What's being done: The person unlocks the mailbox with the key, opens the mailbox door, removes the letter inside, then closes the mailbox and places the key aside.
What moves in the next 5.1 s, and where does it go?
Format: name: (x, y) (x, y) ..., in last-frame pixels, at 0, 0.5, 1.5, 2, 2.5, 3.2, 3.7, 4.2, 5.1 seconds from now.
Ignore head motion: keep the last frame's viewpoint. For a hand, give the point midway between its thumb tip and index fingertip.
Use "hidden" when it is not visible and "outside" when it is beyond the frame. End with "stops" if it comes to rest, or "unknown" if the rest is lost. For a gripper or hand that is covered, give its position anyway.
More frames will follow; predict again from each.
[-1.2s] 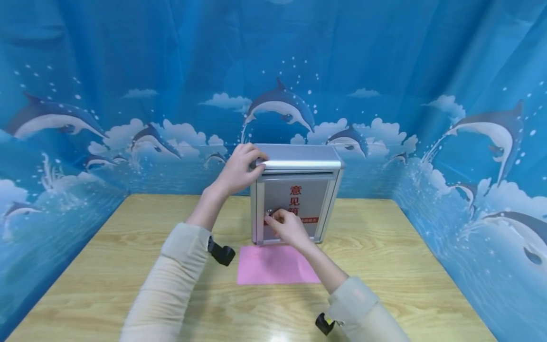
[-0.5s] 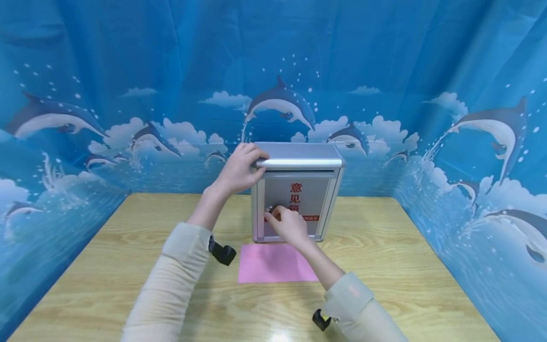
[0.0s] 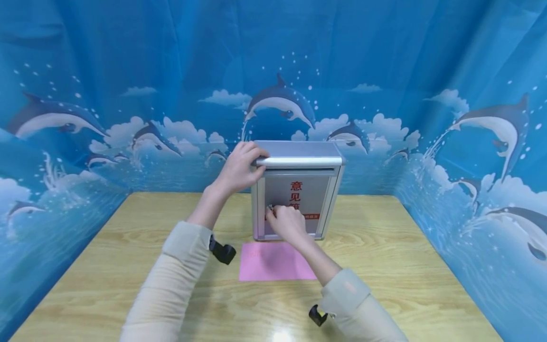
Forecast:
small key with black head: (273, 209) (271, 210) (270, 213) (270, 211) (270, 211) (266, 216) (271, 225) (294, 236) (327, 259)
right hand: (272, 217) (267, 220) (267, 211) (265, 213) (265, 215) (260, 220) (267, 228) (292, 240) (328, 263)

